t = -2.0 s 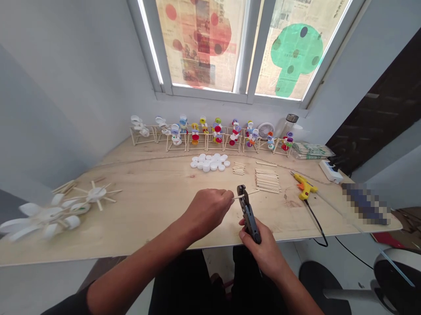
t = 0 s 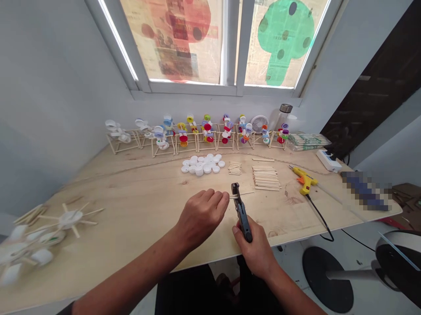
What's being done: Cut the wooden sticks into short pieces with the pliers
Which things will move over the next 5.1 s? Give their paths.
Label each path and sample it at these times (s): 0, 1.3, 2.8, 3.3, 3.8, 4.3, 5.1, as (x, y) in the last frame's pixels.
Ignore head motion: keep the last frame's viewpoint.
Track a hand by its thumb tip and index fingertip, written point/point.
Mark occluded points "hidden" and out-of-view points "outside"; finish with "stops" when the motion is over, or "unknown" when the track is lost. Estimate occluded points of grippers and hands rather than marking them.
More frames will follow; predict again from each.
black cutting pliers: (241, 213) (244, 211) (242, 213) (241, 219) (242, 224) (240, 229) (241, 236)
long wooden stick: (239, 195) (237, 194) (239, 196) (239, 201) (240, 206) (237, 209) (240, 218)
short wooden stick piece: (234, 197) (211, 196) hidden hidden hidden hidden (216, 227)
left hand: (223, 201)/(224, 203) (214, 197)/(216, 194) (225, 201)/(227, 202) (224, 207)/(225, 210) (228, 212)/(226, 215) (224, 216)/(222, 222) (228, 227)/(229, 236)
right hand: (235, 228)/(239, 234) (237, 226)/(239, 232) (236, 232)/(237, 234) (236, 237)/(236, 236) (237, 241)/(237, 237) (232, 252)/(230, 246) (237, 253)/(236, 248)

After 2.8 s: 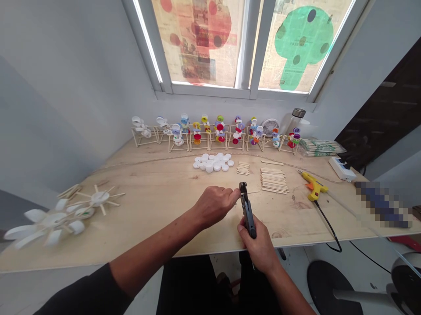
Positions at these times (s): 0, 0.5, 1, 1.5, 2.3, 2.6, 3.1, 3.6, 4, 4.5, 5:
black cutting pliers: (247, 210) (246, 216) (246, 220) (244, 224) (244, 231) (242, 232) (242, 226) (238, 215) (238, 211) (240, 222) (239, 228)
long wooden stick: (245, 193) (245, 198) (246, 203) (243, 204) (245, 213) (244, 214) (243, 207) (237, 197) (237, 193) (239, 204) (239, 210)
short wooden stick piece: hidden hidden hidden hidden (222, 217) (219, 215) (221, 212) (220, 201) (220, 206) (222, 213) (217, 212)
left hand: (232, 197)/(234, 198) (231, 202)/(231, 205) (234, 207)/(232, 210) (231, 209)/(228, 215) (233, 218)/(234, 228) (232, 217)/(232, 231) (231, 211)/(232, 220) (228, 199)/(229, 207) (229, 199)/(229, 201) (229, 211)/(229, 217) (229, 214)/(229, 227)
right hand: (240, 227)/(241, 229) (240, 232)/(240, 231) (241, 236)/(241, 231) (235, 244)/(234, 239) (240, 246)/(239, 241) (240, 248)/(239, 239) (240, 240)/(242, 243) (237, 227)/(239, 230) (236, 225)/(240, 229) (237, 237)/(239, 238) (239, 243)/(237, 235)

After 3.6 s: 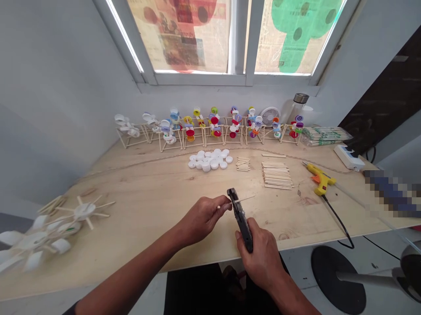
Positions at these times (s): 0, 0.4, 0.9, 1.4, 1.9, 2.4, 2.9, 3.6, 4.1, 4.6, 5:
black cutting pliers: (241, 220) (241, 215) (244, 228) (243, 235) (243, 238) (242, 229) (241, 223) (239, 215) stops
long wooden stick: (239, 200) (239, 196) (241, 209) (242, 216) (240, 218) (239, 209) (237, 203) (235, 195) (234, 192) (234, 195) (221, 189)
short wooden stick piece: (219, 207) (220, 214) (222, 222) (216, 224) (213, 222) (217, 215) (220, 215) (216, 198) (217, 195) (217, 196) (212, 192)
left hand: (228, 206)/(230, 213) (230, 204)/(230, 205) (231, 220)/(230, 226) (231, 226)/(231, 239) (230, 227)/(231, 241) (230, 216)/(231, 226) (228, 212)/(226, 219) (227, 197)/(230, 209) (227, 193)/(226, 205) (223, 193)/(222, 204) (221, 189)/(223, 200)
right hand: (241, 233)/(243, 237) (240, 231)/(244, 235) (242, 246)/(244, 246) (244, 253)/(242, 243) (242, 255)/(240, 248) (241, 245)/(244, 249) (238, 240)/(243, 243) (237, 229)/(240, 232) (235, 226)/(239, 229) stops

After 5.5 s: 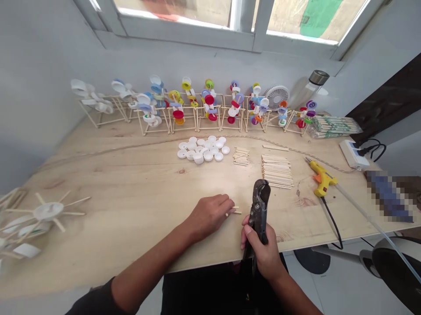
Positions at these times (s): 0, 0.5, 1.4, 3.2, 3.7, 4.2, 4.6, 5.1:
black cutting pliers: (257, 219) (264, 222) (268, 223) (269, 222) (271, 222) (275, 223) (277, 225) (278, 228)
short wooden stick piece: (227, 214) hidden hidden hidden hidden hidden hidden (240, 187)
long wooden stick: hidden hidden hidden hidden hidden (279, 159) (270, 171) (256, 188)
left hand: (233, 209)/(230, 211) (234, 209)/(230, 209) (239, 180)/(237, 182) (274, 163)/(272, 159) (275, 163)/(272, 162) (271, 162)/(269, 162) (258, 193)/(258, 195) (250, 191)/(247, 194)
right hand: (246, 225)/(243, 225) (254, 230)/(248, 228) (260, 232)/(251, 228) (265, 234)/(252, 226) (266, 236)/(255, 228) (268, 237)/(258, 230) stops

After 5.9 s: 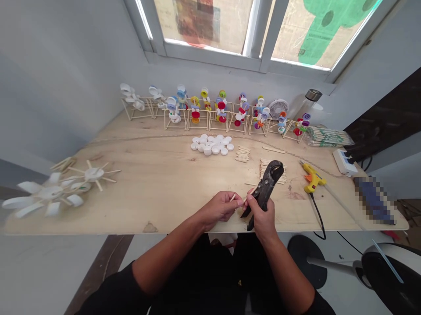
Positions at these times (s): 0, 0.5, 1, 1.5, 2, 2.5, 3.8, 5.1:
black cutting pliers: (264, 190) (264, 191) (263, 191) (263, 192) (264, 192) (265, 193) (247, 205) (246, 204)
short wooden stick piece: (232, 198) (235, 203) (236, 206) (236, 209) (237, 209) (237, 208) (235, 190) (236, 188)
long wooden stick: (247, 199) (245, 199) (243, 200) (244, 202) (244, 201) (244, 200) (244, 187) (244, 185)
left hand: (245, 200)/(241, 208) (238, 201)/(242, 202) (242, 206)/(245, 211) (243, 204)/(239, 209) (243, 204)/(239, 209) (243, 205)/(240, 211) (235, 192)/(231, 197) (234, 191)/(232, 195)
right hand: (249, 195)/(248, 197) (249, 196)/(248, 198) (247, 197)/(247, 198) (247, 197)/(248, 198) (248, 197)/(248, 199) (248, 198)/(248, 200) (238, 223)/(236, 216) (236, 219)/(235, 216)

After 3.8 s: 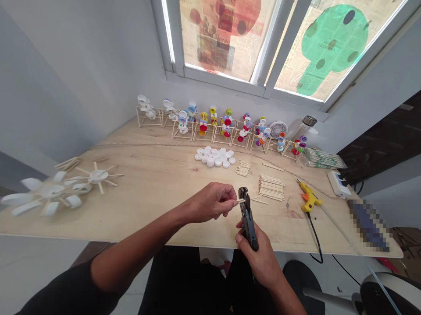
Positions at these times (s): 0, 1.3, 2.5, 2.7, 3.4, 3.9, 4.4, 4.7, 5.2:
black cutting pliers: (248, 219) (246, 218) (247, 210) (244, 209) (244, 208) (242, 211) (242, 213) (242, 213) (244, 216)
short wooden stick piece: (239, 202) (239, 200) (241, 192) (240, 190) (239, 191) hidden hidden hidden hidden
left hand: (239, 204)/(234, 209) (237, 203)/(235, 206) (237, 193)/(236, 195) (237, 192)/(234, 195) (234, 193)/(235, 197) (236, 197)/(237, 196) (237, 201)/(238, 200) (236, 201)/(239, 198) (233, 201)/(237, 202)
right hand: (239, 236)/(236, 229) (237, 232)/(235, 230) (238, 221)/(239, 226) (237, 220)/(238, 225) (237, 218)/(237, 223) (237, 226)/(236, 227) (238, 229)/(237, 228) (238, 230)/(238, 228) (239, 235)/(237, 232)

